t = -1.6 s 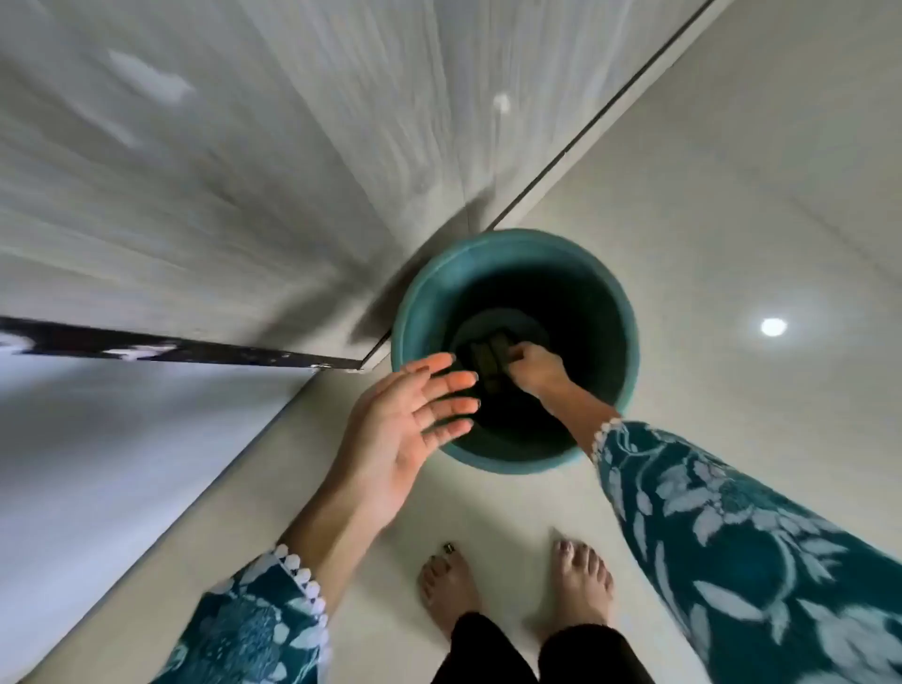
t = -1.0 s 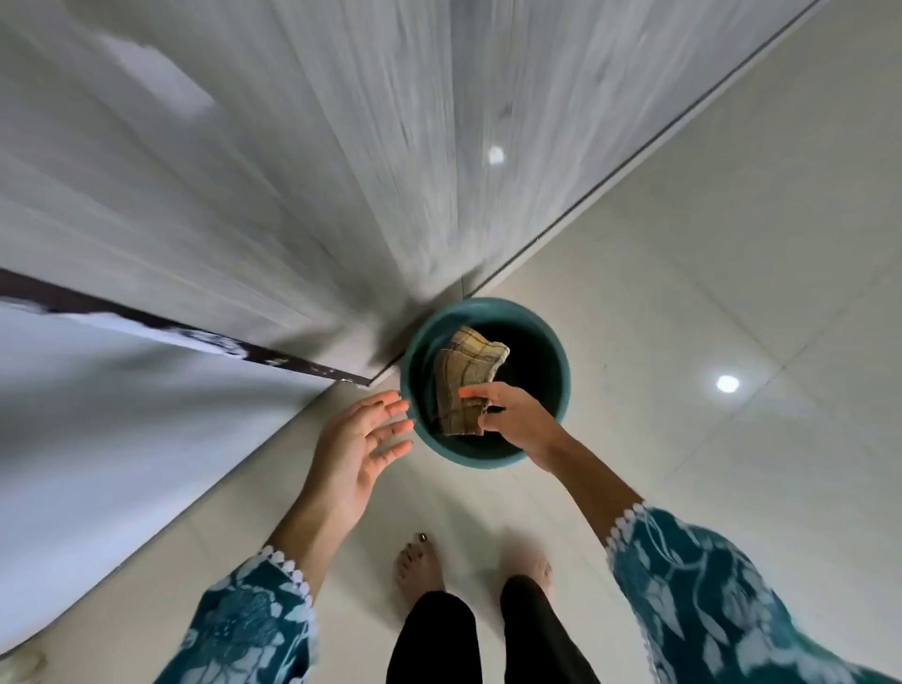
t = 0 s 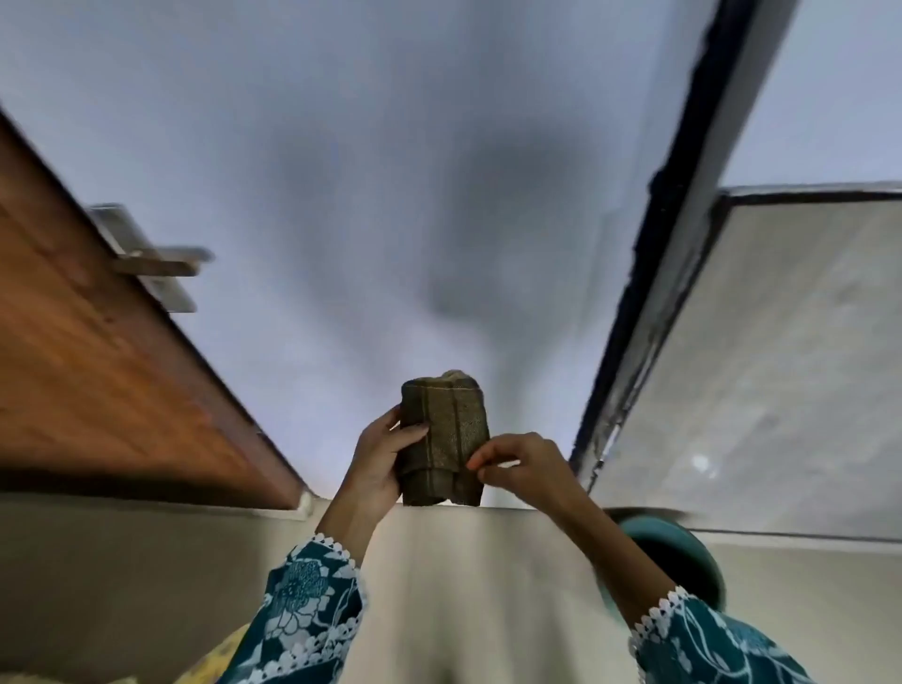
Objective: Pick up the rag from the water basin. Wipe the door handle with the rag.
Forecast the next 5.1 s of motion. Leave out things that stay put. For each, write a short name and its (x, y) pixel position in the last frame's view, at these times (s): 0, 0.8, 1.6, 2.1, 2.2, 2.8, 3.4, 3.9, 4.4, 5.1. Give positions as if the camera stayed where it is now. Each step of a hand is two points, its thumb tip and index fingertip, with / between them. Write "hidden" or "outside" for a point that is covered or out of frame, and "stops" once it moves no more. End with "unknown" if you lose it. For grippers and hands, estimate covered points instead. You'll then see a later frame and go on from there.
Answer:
brown and yellow plaid rag: (443, 439) (136, 394) (158, 300) (116, 250) (132, 255) (128, 255) (135, 257) (187, 269) (194, 272) (208, 288)
left hand: (434, 432)/(438, 408) (106, 371)/(120, 362) (73, 261)/(112, 270) outside (18, 210)/outside (38, 211)/outside (32, 212)/outside (34, 214)/outside (40, 216)/outside (42, 218)/outside
right hand: (478, 472)/(467, 465) (132, 339)/(146, 311) (149, 303)/(152, 265) (99, 252)/(94, 234) (116, 263)/(109, 243) (111, 255)/(108, 245) (114, 262)/(107, 253) (186, 274)/(169, 249) (202, 269)/(179, 250) (208, 275)/(217, 264)

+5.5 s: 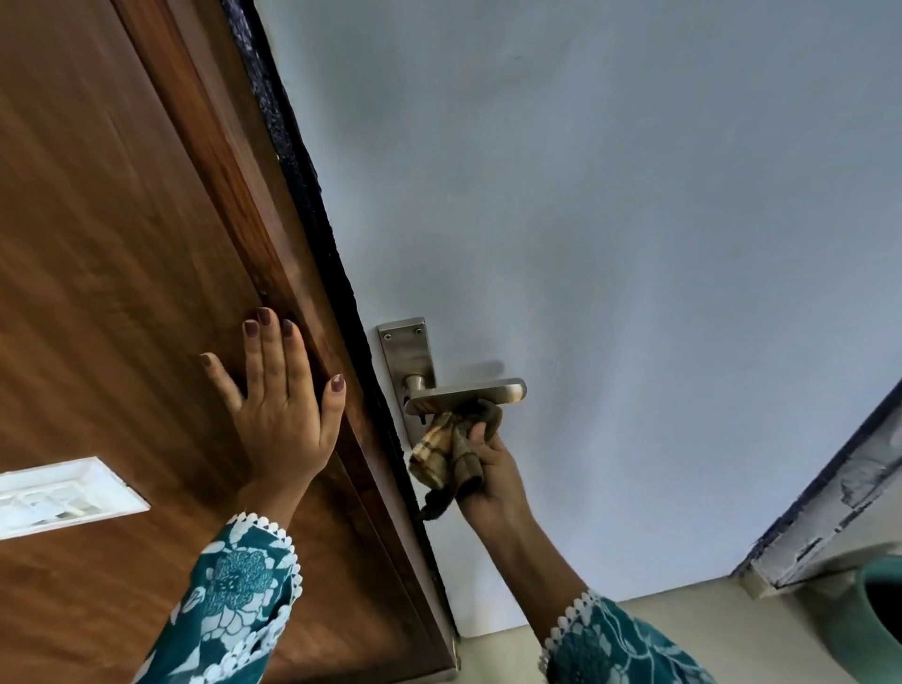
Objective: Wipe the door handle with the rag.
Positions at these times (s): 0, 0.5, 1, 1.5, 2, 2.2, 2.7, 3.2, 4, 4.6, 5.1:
brown and yellow plaid rag: (452, 454) (396, 452) (419, 454) (527, 442) (447, 418) (419, 425) (455, 412) (464, 415) (444, 404) (410, 410) (543, 394)
right hand: (470, 429)/(461, 408) (406, 428)/(400, 411) (429, 433)/(412, 423) (522, 439)/(531, 403) (448, 412)/(446, 401) (405, 426)/(406, 411) (450, 407)/(449, 392) (460, 412)/(454, 398) (448, 395)/(439, 378) (399, 407)/(387, 395) (542, 390)/(532, 363)

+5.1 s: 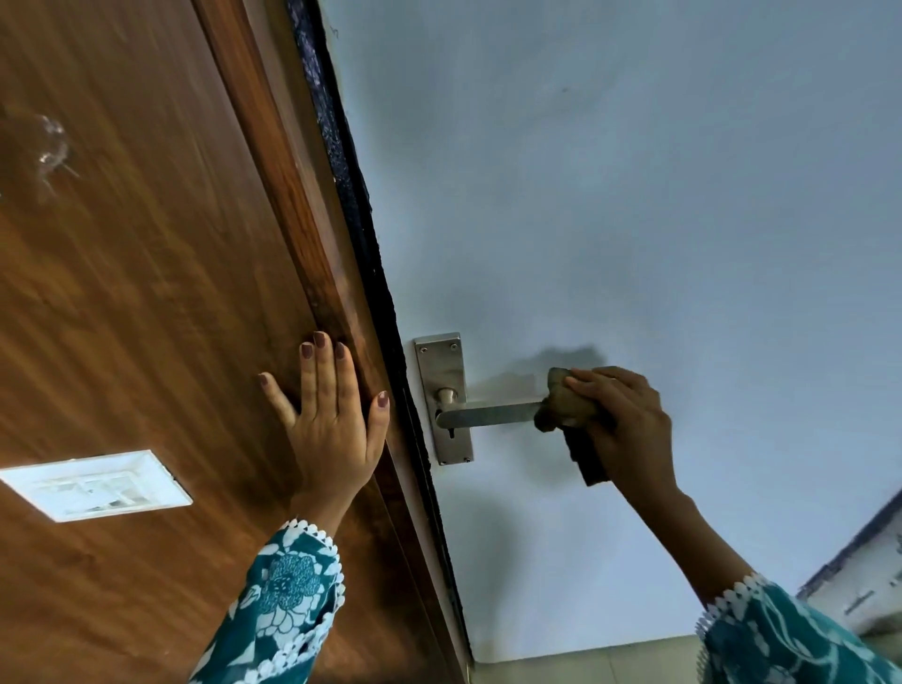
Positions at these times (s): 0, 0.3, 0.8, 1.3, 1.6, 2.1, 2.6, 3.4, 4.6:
brown and yellow plaid rag: (575, 416) (565, 443) (540, 490) (567, 411) (482, 404) (488, 408) (504, 406) (530, 408) (532, 423)
left hand: (379, 385)/(337, 340) (422, 412)/(388, 353) (519, 466)/(517, 450) (460, 439)/(465, 416) (389, 409)/(408, 396) (354, 388)/(302, 343) (364, 387)/(320, 337) stops
right hand: (575, 412)/(564, 384) (587, 402)/(555, 394) (582, 416)/(524, 445) (590, 378)/(568, 385) (450, 461)/(449, 420) (454, 426)/(458, 378) (468, 417)/(475, 376) (524, 412)/(529, 373) (530, 407)/(537, 397)

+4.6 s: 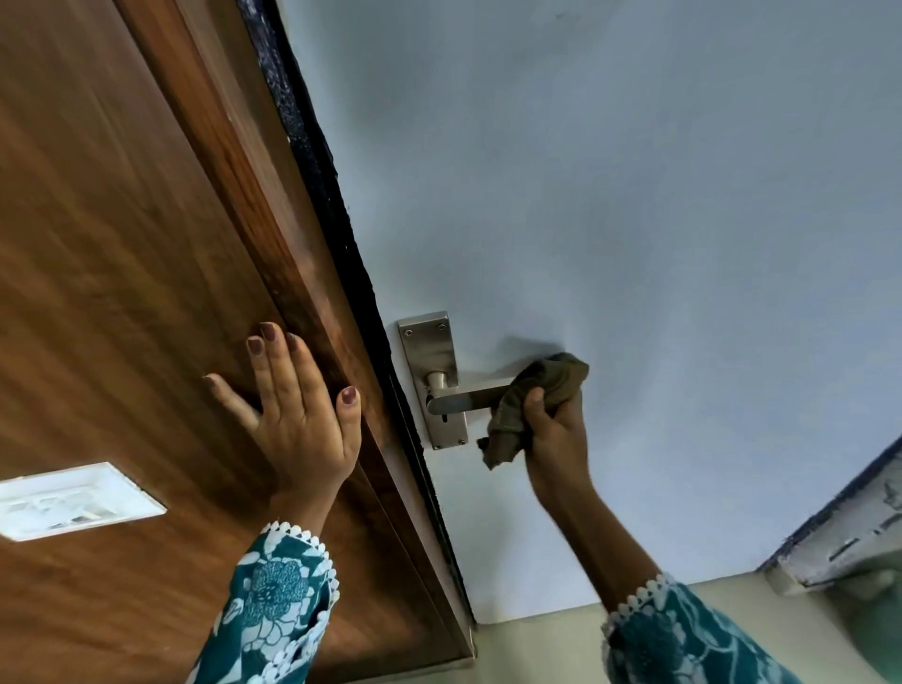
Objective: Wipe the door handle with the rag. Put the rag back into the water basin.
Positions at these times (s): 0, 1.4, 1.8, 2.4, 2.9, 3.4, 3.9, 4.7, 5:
brown and yellow plaid rag: (530, 405) (618, 413) (613, 449) (612, 450) (646, 462) (718, 488) outside outside outside
left hand: (341, 381)/(289, 330) (477, 429)/(457, 365) (603, 411)/(616, 414) (590, 408)/(609, 404) (627, 460)/(640, 440) (687, 444)/(713, 442) outside outside outside
right hand: (527, 389)/(534, 377) (605, 386)/(601, 390) (619, 421)/(592, 417) (647, 425)/(650, 433) (692, 417)/(670, 417) (752, 490)/(737, 476) outside outside outside

